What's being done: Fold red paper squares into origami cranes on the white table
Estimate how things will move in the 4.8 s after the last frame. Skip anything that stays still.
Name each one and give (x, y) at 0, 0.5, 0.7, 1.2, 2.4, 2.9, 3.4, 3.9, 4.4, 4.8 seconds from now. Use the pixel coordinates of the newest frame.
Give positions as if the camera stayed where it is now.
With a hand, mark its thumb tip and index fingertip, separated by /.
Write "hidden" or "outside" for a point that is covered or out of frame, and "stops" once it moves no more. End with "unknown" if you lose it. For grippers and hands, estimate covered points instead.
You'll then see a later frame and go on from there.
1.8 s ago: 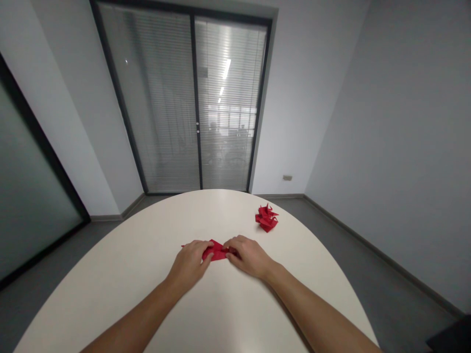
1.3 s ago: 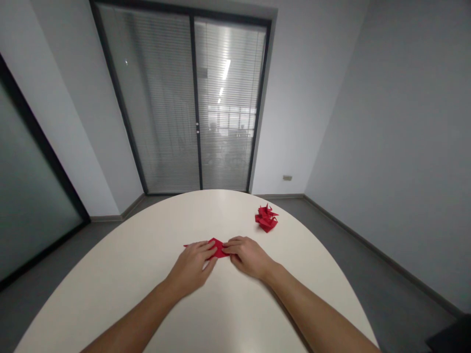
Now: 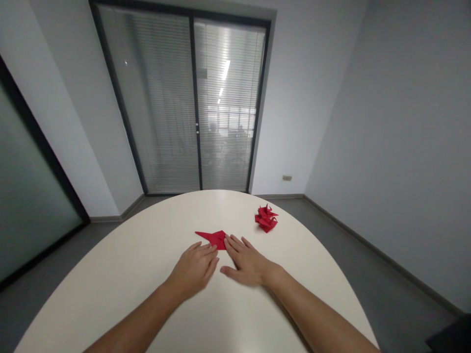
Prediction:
partly folded red origami paper: (220, 240) (220, 241) (219, 241) (217, 248) stops
left hand: (216, 258)/(221, 254) (218, 262)/(225, 253) (216, 255)/(219, 257) (218, 257)/(222, 241) (211, 256)/(222, 245) (213, 255)/(220, 255) (212, 258)/(217, 260) (211, 255)/(215, 259) (210, 258)/(210, 260) (210, 252)/(212, 253)
right hand: (221, 270)/(223, 241) (221, 273)/(221, 242) (221, 273)/(222, 241) (220, 282)/(214, 244) (225, 266)/(218, 253) (228, 256)/(224, 257) (226, 257)/(226, 257) (229, 255)/(224, 253) (225, 253)/(220, 249) (229, 255)/(221, 241)

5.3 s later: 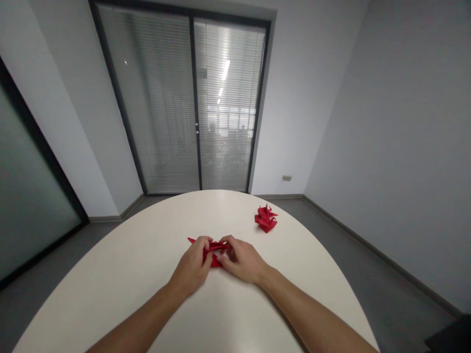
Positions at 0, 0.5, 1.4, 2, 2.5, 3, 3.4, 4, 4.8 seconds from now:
left hand: (208, 251)/(212, 248) (208, 251)/(212, 248) (210, 255)/(216, 251) (200, 242)/(200, 231) (204, 243)/(207, 231) (196, 237)/(200, 230) (197, 234)/(202, 231) (201, 242)/(203, 243) (197, 244)/(201, 244)
right hand: (222, 256)/(221, 246) (222, 261)/(220, 245) (228, 255)/(225, 250) (227, 254)/(225, 252) (218, 273)/(216, 258) (224, 260)/(223, 263) (227, 257)/(227, 259) (232, 252)/(231, 254) (232, 253)/(220, 248)

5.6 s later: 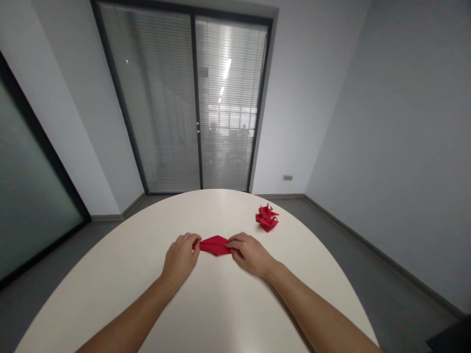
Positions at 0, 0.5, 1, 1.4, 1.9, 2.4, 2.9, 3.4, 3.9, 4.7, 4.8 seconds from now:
left hand: (196, 244)/(201, 243) (201, 242)/(204, 243) (203, 246)/(207, 247) (207, 248)/(212, 249) (208, 244)/(210, 251) (205, 242)/(205, 251) (203, 247)/(205, 250) stops
right hand: (233, 251)/(224, 249) (241, 247)/(228, 243) (235, 245)/(228, 243) (236, 244)/(232, 245) stops

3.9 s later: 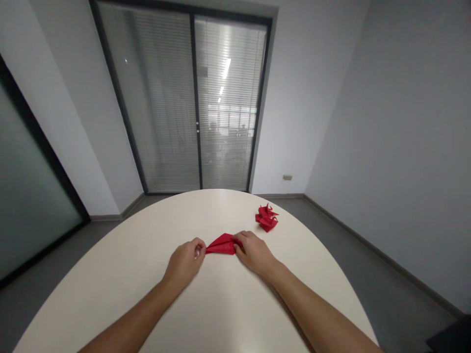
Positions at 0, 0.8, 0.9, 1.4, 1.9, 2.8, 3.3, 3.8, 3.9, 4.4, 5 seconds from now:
left hand: (201, 249)/(205, 252) (201, 251)/(205, 251) (201, 251)/(205, 251) (205, 242)/(205, 244) (201, 247)/(204, 243) (206, 243)/(211, 237) (219, 264)/(224, 244) (214, 257)/(220, 249) (211, 254)/(217, 251) (208, 253)/(213, 253) (210, 259)/(217, 258)
right hand: (236, 245)/(231, 240) (236, 244)/(232, 243) (236, 245)/(232, 243) (237, 247)/(228, 240) (235, 246)/(228, 239) (236, 246)/(228, 240) (225, 256)/(219, 238) (226, 256)/(222, 238) (226, 256)/(221, 239) (227, 248)/(220, 244) (229, 250)/(222, 250)

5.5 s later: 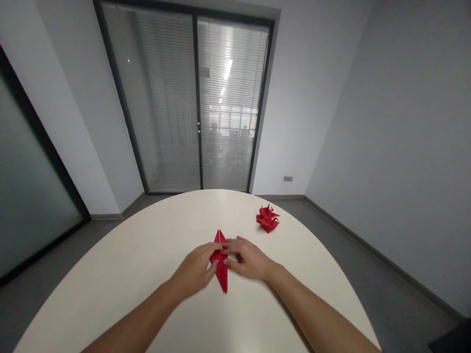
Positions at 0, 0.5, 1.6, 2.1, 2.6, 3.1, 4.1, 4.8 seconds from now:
partly folded red origami paper: (220, 260) (221, 260) (216, 252) (216, 248) stops
left hand: (216, 260)/(225, 250) (217, 262)/(230, 252) (216, 258)/(216, 246) (212, 253)/(217, 250) (208, 250)/(214, 246) (215, 256)/(221, 250) (218, 265)/(220, 244) (218, 265)/(222, 243)
right hand: (225, 263)/(219, 258) (226, 273)/(222, 246) (228, 262)/(222, 261) (233, 251)/(226, 254) (235, 251)/(223, 249) (224, 270)/(216, 247) (223, 270)/(224, 241) (221, 278)/(219, 241)

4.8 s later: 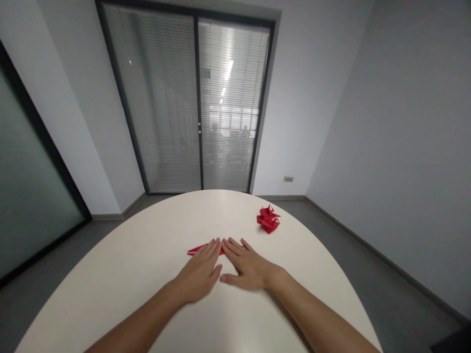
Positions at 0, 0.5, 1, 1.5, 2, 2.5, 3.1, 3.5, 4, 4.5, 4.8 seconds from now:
partly folded red origami paper: (219, 249) (220, 250) (219, 251) (220, 256) (220, 256) (220, 256) (221, 257) (221, 259) (221, 260) (221, 259) (221, 256)
left hand: (219, 267)/(223, 245) (219, 266)/(222, 245) (219, 263)/(219, 244) (218, 260)/(223, 252) (219, 261)/(221, 263) (219, 261)/(223, 262) (219, 260)/(224, 260) (218, 259)/(222, 262) (215, 258)/(221, 260) (211, 256)/(218, 261) (217, 259)/(220, 260)
right hand: (222, 281)/(220, 243) (226, 262)/(233, 238) (225, 264)/(220, 244) (227, 259)/(220, 255) (226, 257)/(219, 258) (226, 259)/(220, 258) (227, 258)/(222, 258) (227, 257)/(221, 257) (227, 257)/(223, 258) (226, 263)/(222, 261) (225, 258)/(223, 258)

